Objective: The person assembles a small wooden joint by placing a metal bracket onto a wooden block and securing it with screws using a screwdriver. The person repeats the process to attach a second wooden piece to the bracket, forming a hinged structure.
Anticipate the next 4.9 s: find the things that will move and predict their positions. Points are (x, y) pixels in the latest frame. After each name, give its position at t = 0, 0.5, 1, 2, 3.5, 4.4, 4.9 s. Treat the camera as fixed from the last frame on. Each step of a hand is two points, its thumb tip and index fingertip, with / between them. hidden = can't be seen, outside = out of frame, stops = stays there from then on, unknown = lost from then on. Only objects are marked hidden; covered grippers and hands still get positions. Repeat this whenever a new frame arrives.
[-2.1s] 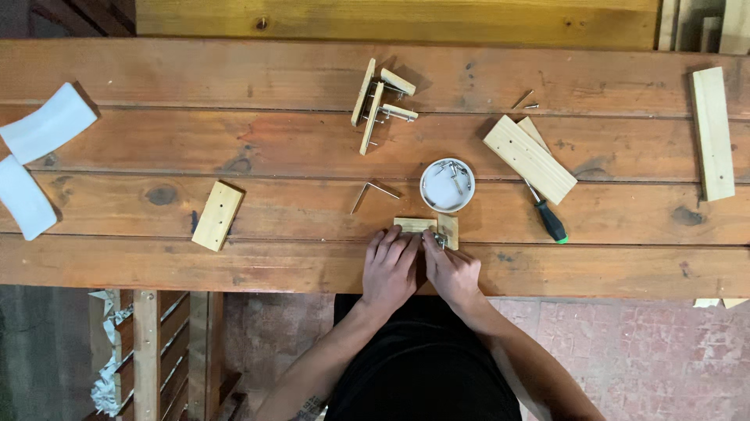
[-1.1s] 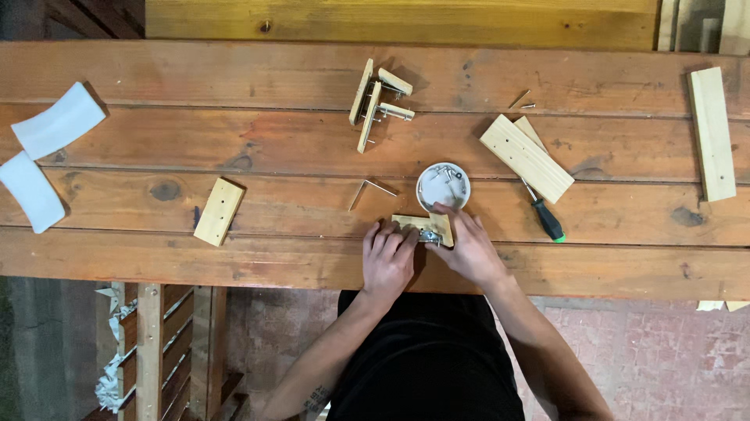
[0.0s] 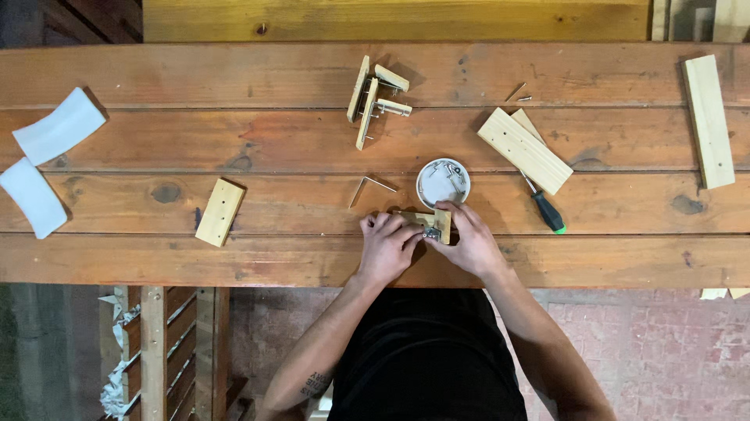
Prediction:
left hand: (424, 234)/(421, 232) (420, 235)/(417, 228) (425, 238)/(424, 236) (402, 232)/(403, 228) (427, 241)/(422, 234) (424, 235)/(423, 234) (424, 236)/(424, 233)

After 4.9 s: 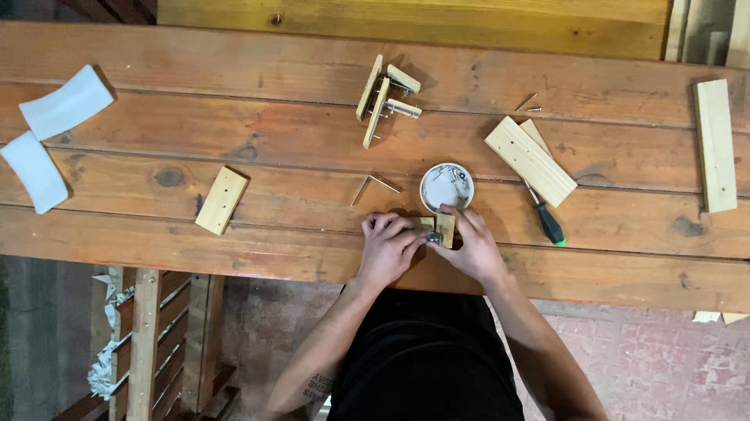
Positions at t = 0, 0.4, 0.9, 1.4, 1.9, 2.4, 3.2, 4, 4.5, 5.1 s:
right hand: (433, 243)/(443, 207) (435, 243)/(439, 205) (433, 243)/(440, 203) (434, 244)/(440, 205) (434, 243)/(440, 205) (434, 243)/(440, 206) (434, 243)/(441, 205) (436, 244)/(442, 206) (433, 243)/(441, 205) (440, 255)/(463, 204)

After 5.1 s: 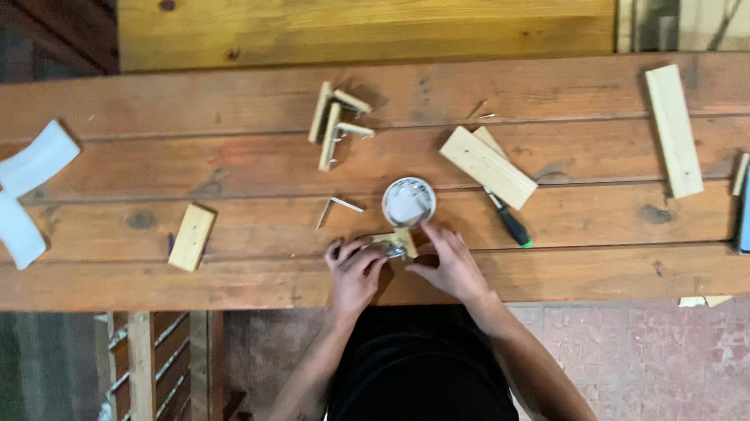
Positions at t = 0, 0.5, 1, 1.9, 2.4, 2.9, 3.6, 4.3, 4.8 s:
screwdriver with black and green handle: (506, 216) (494, 215) (446, 227) (459, 267) (432, 269) (406, 280) (406, 274) (396, 274) (387, 284)
right hand: (411, 268)/(425, 216) (483, 238)/(491, 221) (434, 255)/(438, 236) (456, 297)/(479, 269) (423, 290)/(437, 262) (412, 313)/(403, 277) (422, 296)/(401, 287) (408, 291)/(386, 278) (381, 316)/(366, 290)

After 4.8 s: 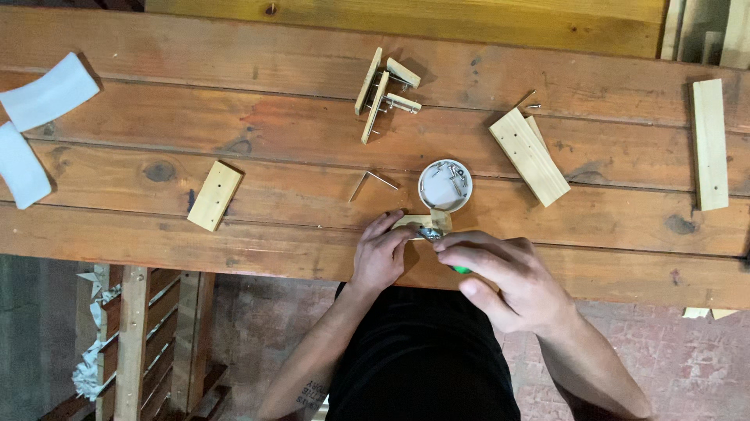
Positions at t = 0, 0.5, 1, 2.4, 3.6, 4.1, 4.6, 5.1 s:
screwdriver with black and green handle: (451, 256) (453, 245) (448, 255) (453, 254) (441, 261) (449, 237) (426, 253) (441, 259)
wooden joint with metal bracket: (427, 225) (424, 223) (426, 225) (426, 224) (422, 222) (419, 224) (410, 223) (422, 224)
right hand: (456, 286)/(437, 259) (443, 256)/(440, 238) (435, 277)/(420, 271) (467, 274)/(449, 267) (427, 274)/(431, 257) (430, 237)/(448, 231) (406, 254)/(426, 249) (431, 276)/(433, 258)

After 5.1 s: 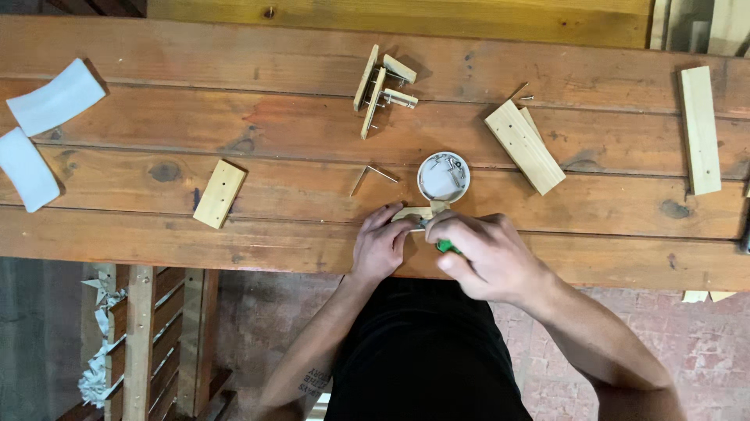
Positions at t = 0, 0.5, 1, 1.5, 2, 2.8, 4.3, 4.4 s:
screwdriver with black and green handle: (442, 242) (443, 241) (454, 236) (443, 240) (437, 241) (523, 250) (485, 199) (485, 199)
wooden joint with metal bracket: (422, 216) (424, 218) (424, 216) (422, 214) (422, 213) (426, 217) (435, 225) (436, 227)
left hand: (406, 228)/(412, 226) (407, 229)/(412, 226) (404, 230)/(411, 226) (406, 228)/(413, 226) (405, 229)/(412, 226) (405, 229)/(414, 227) (430, 227)/(428, 227) (430, 230)/(426, 225)
right hand: (432, 258)/(434, 242) (437, 253)/(426, 237) (443, 250)/(448, 232) (440, 248)/(424, 241) (426, 256)/(424, 234) (503, 262)/(523, 247) (446, 166)/(442, 163) (443, 166)/(440, 165)

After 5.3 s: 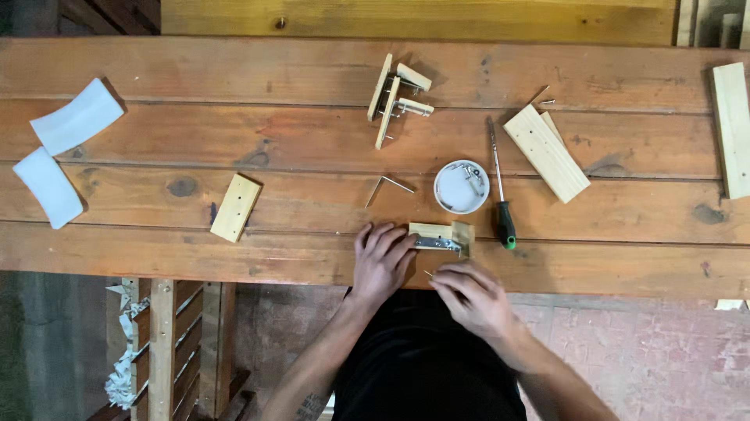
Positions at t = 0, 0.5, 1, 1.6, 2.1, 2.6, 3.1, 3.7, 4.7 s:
small metal screw: (429, 274) (416, 244) (416, 243) (418, 240) (419, 242) hidden hidden hidden hidden
right hand: (431, 281)/(425, 280) (423, 250)/(420, 247) (417, 249)/(416, 247) (416, 247)/(420, 242) (416, 246)/(417, 241) (456, 261)/(474, 266) (445, 248)/(464, 212) (451, 271)/(459, 265) (423, 247)/(420, 243)

